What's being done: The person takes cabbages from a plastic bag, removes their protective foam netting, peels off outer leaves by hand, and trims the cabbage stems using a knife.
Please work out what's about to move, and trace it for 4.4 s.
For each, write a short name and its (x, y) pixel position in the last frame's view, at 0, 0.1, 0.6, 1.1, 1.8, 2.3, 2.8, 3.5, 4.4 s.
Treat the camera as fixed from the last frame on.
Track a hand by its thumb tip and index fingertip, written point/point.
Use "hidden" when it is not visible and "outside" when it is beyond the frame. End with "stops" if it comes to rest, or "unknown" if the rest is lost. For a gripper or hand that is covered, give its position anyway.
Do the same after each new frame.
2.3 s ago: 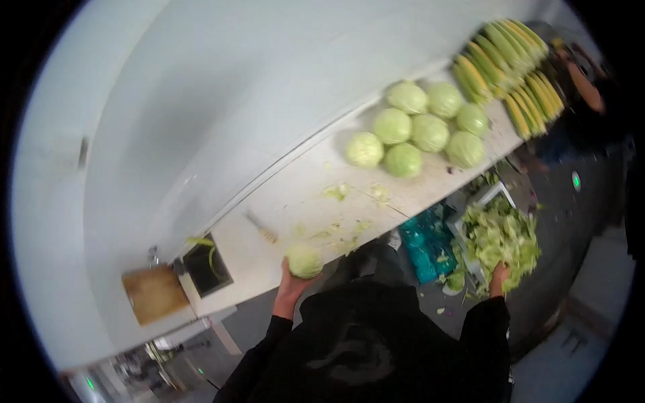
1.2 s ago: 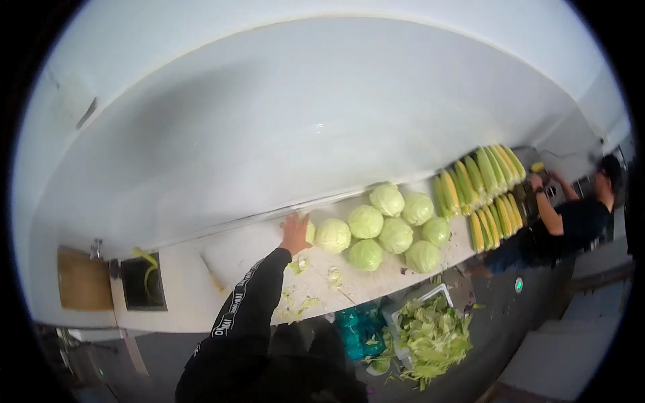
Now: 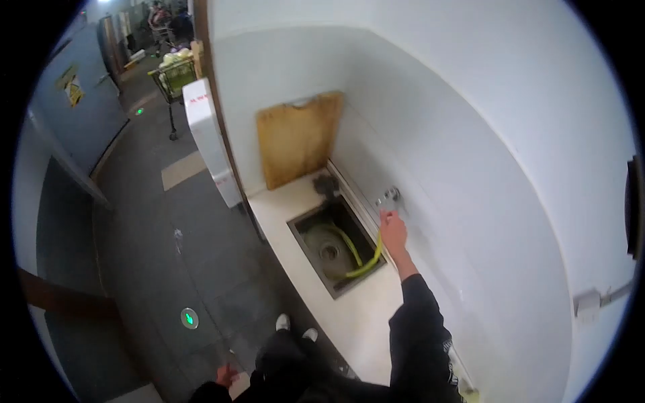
left hand: (229, 360)/(231, 363) (230, 365)/(233, 370) (219, 311)/(219, 311) (200, 328)/(207, 332) (196, 246)/(200, 251) (212, 246)/(217, 251) (249, 263)/(248, 267) (315, 347)/(310, 343) outside
right hand: (383, 213)/(387, 218) (383, 200)/(389, 202) (393, 204)/(392, 208) (364, 196)/(356, 198) (376, 202)/(370, 206) (379, 195)/(382, 202) (333, 383)/(337, 387) outside outside

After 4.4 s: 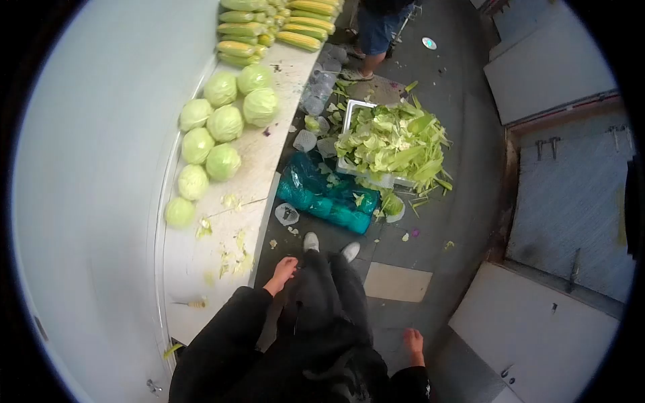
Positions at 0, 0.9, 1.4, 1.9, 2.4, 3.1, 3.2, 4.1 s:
green cabbage with outer leaves: hidden hidden hidden (341, 180) (341, 182) (346, 180) (347, 185) (283, 256)
white foam net: hidden hidden hidden (340, 178) (341, 181) (344, 185) (345, 192) (289, 263)
teal plastic bag: (324, 193) (324, 193) (323, 188) (323, 183) (319, 176) stops
left hand: (296, 261)/(296, 261) (343, 197)/(339, 192) (337, 185)/(331, 179) (344, 193)/(342, 192) (337, 183)/(331, 180) (335, 181)/(331, 183) (335, 188)/(330, 190) (274, 271)/(267, 262)
right hand: (411, 329)/(407, 329) (382, 204)/(382, 206) (375, 197)/(371, 200) (347, 182)/(348, 179) (347, 178)/(352, 181) (349, 191)/(358, 187) (353, 199)/(361, 192) (289, 228)/(286, 231)

